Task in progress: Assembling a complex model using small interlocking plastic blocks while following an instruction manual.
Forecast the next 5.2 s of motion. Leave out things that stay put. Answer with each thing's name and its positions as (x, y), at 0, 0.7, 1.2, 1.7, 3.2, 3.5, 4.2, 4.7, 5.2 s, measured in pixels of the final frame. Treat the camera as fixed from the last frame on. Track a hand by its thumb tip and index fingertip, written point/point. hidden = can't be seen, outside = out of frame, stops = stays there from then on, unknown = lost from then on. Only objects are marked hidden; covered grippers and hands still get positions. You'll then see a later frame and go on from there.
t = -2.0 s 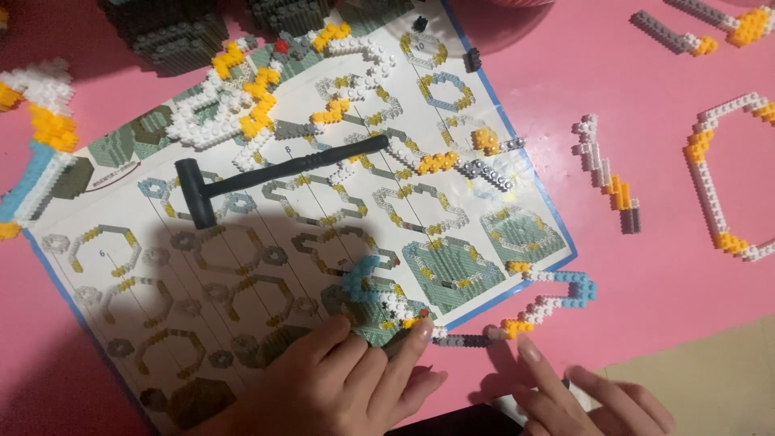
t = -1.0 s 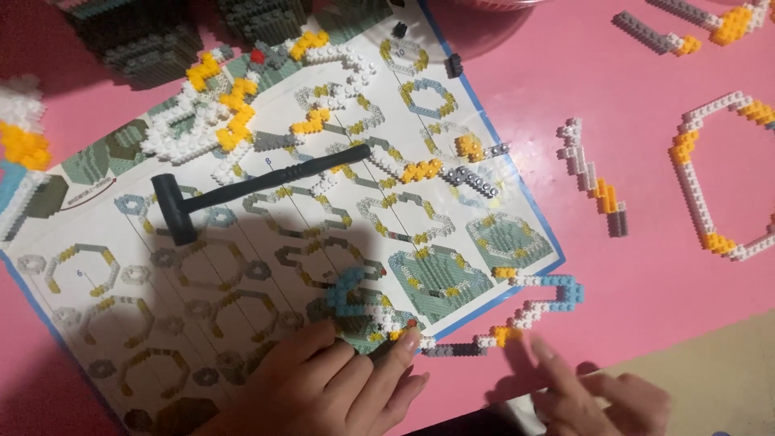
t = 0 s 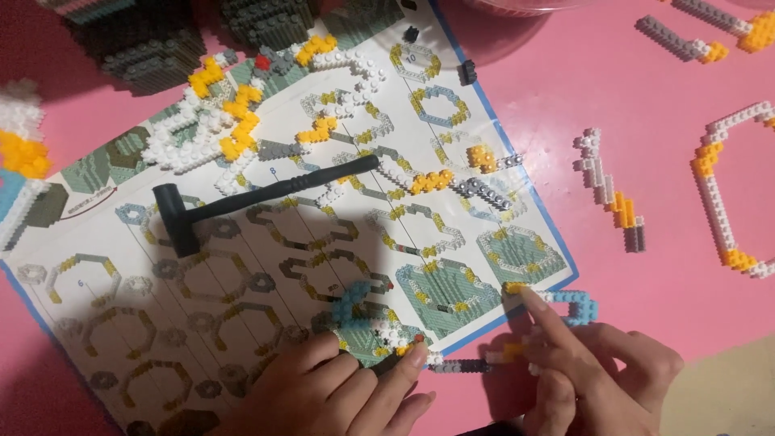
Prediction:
open block ring with blue ends and gray middle: (464, 365) (460, 359) (460, 359) (455, 365) (438, 378) (437, 376) (437, 377) (434, 381) (431, 381)
small yellow and white block piece: hidden (496, 401) (489, 348) (452, 281) (457, 292) stops
left hand: (431, 398)/(422, 340) (456, 388)/(458, 382) (493, 396)/(471, 329) (432, 295)/(435, 269) (441, 294)/(448, 277) (444, 297)/(447, 278) (436, 293)/(445, 280) (440, 297)/(445, 281) (449, 304)/(444, 287)
right hand: (566, 356)/(550, 299) (485, 429)/(483, 406) (510, 384)/(479, 358) (488, 320)/(523, 282) (469, 319)/(477, 291) (472, 316)/(474, 289) (476, 320)/(475, 288) (467, 315)/(475, 289) (468, 322)/(476, 295)

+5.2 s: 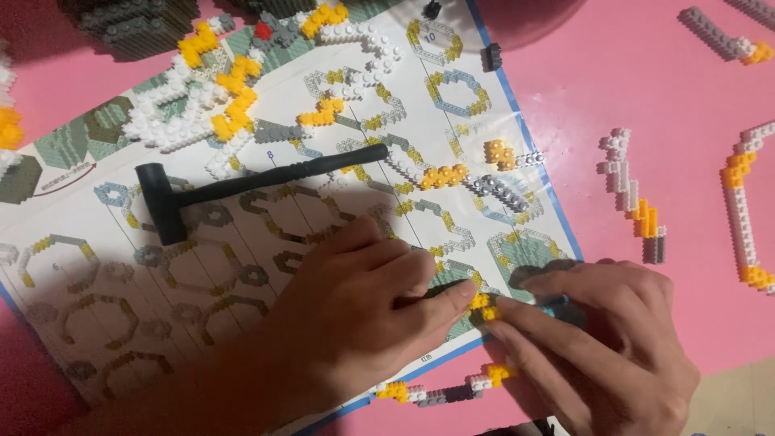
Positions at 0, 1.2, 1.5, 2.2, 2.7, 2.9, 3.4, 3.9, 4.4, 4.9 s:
left hand: (465, 308)/(465, 292) (463, 308)/(470, 293) (468, 299)/(469, 295) (461, 299)/(474, 289) (463, 300)/(471, 286) (466, 300)/(471, 286) (463, 299)/(466, 282) (461, 300)/(467, 277) stops
right hand: (489, 331)/(499, 302) (504, 327)/(497, 300) (493, 331)/(493, 283) (486, 315)/(506, 298) (492, 333)/(506, 300) (492, 323)/(501, 303) (486, 322)/(489, 298) stops

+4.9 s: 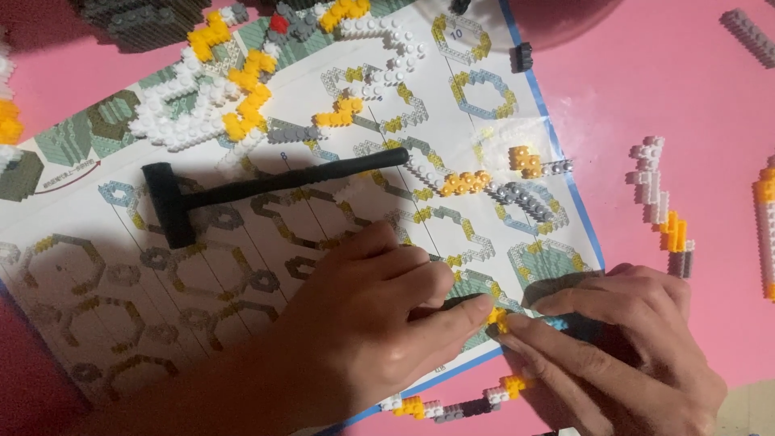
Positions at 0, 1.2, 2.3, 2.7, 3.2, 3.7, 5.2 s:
open block ring with blue ends and gray middle: (467, 408) (465, 410) outside (470, 432) (461, 418) stops
small yellow and white block piece: (496, 315) (496, 314) (500, 322) (515, 311) (524, 336) (525, 345) (524, 333)
left hand: (481, 314)/(489, 291) (482, 318)/(490, 294) (489, 318)/(497, 326) (512, 343)/(529, 283) (518, 365)/(528, 327) (517, 368)/(530, 338) (521, 366)/(528, 336)
right hand: (504, 339)/(510, 312) (507, 343)/(509, 316) (520, 353)/(533, 321) (542, 371)/(550, 352) (532, 357)/(548, 334) (527, 361)/(553, 344) (524, 354)/(552, 338)

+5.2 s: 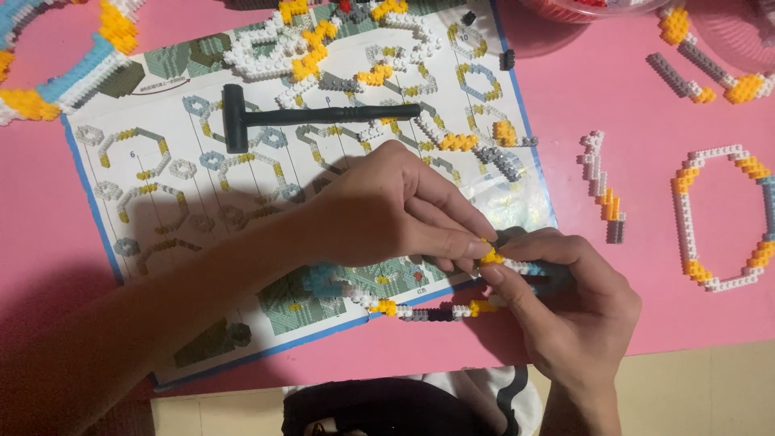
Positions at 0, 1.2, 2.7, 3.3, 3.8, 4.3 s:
open block ring with blue ends and gray middle: (432, 312) (457, 321) stops
small yellow and white block piece: (488, 254) (500, 244) (489, 238) (499, 246) stops
white, yellow and gray zigzag block strip: (458, 142) (458, 142) (458, 142) (457, 156) (424, 213) (420, 220)
left hand: (482, 254)/(490, 244) (422, 289)/(425, 242) (427, 289)/(426, 207) (402, 231)/(397, 189) (389, 271)/(378, 206) (377, 322)/(386, 206)
right hand: (486, 270)/(508, 257) (487, 301)/(529, 245) (497, 331)/(504, 233) (529, 178)/(524, 168) (492, 224)/(487, 202) (536, 217)/(524, 194)

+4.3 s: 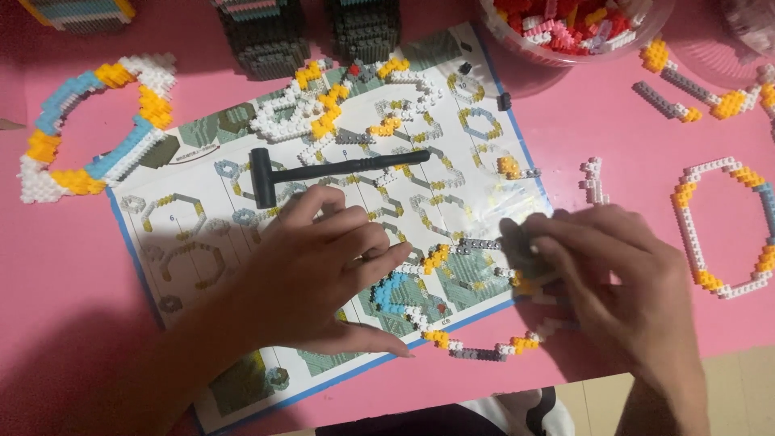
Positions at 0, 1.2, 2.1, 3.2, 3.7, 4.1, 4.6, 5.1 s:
white, yellow and gray zigzag block strip: (436, 258) (443, 250) (452, 248) (571, 233) (581, 250) (567, 246) (557, 252) (559, 255)
white and yellow block assembly with red brick: (308, 107) (308, 107) (308, 107) (308, 107) (308, 107) (308, 107) (321, 97) (282, 112)
left hand: (405, 359)/(405, 250) (413, 335)/(417, 251) (405, 268)/(409, 253) (399, 249)/(397, 219) (400, 247)/(384, 238) (374, 205)/(352, 157) (362, 112)/(324, 79) (302, 118)/(286, 112)
right hand: (545, 248)/(531, 228) (522, 311)/(553, 266) (525, 286)/(546, 277) (628, 268)/(633, 265) (643, 281)/(637, 270) (636, 272)/(627, 264) (634, 275)/(614, 272) (633, 274)/(620, 268)

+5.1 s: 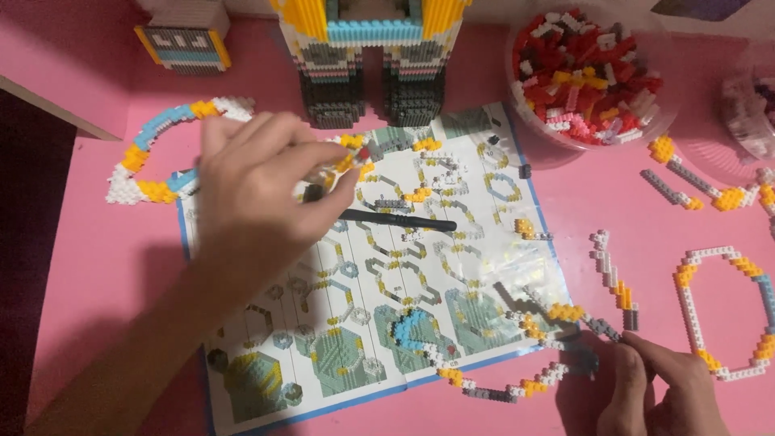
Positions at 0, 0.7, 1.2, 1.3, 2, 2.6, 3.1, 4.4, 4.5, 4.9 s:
white, yellow and gray zigzag block strip: (564, 312) (511, 299) (488, 279) (488, 278) (514, 278) (514, 278) (532, 241) (488, 221) stops
white and yellow block assembly with red brick: (339, 159) (330, 218) (349, 184) (354, 169) (370, 171) (361, 167) stops
short gray block strip with yellow tip: (671, 191) (671, 191) (671, 191) (671, 191) (671, 192) (642, 297) (501, 320) (454, 294) (449, 293) (472, 299)
left hand: (359, 168)/(347, 162) (351, 268)/(343, 272) (347, 213)/(339, 212) (341, 186)/(338, 181) (390, 193)/(388, 198) (473, 299)/(469, 258) (475, 224)/(485, 221) (426, 362)/(417, 299) (427, 362)/(416, 298) (434, 352)/(419, 295)
right hand: (633, 343)/(622, 336) (600, 306)/(596, 302) (528, 293)/(535, 287) (522, 293)/(531, 282) (676, 202)/(673, 203) (633, 325)/(672, 256) (491, 330)/(508, 316) (457, 308)/(445, 278) (455, 309)/(440, 277) (489, 315)/(476, 288)

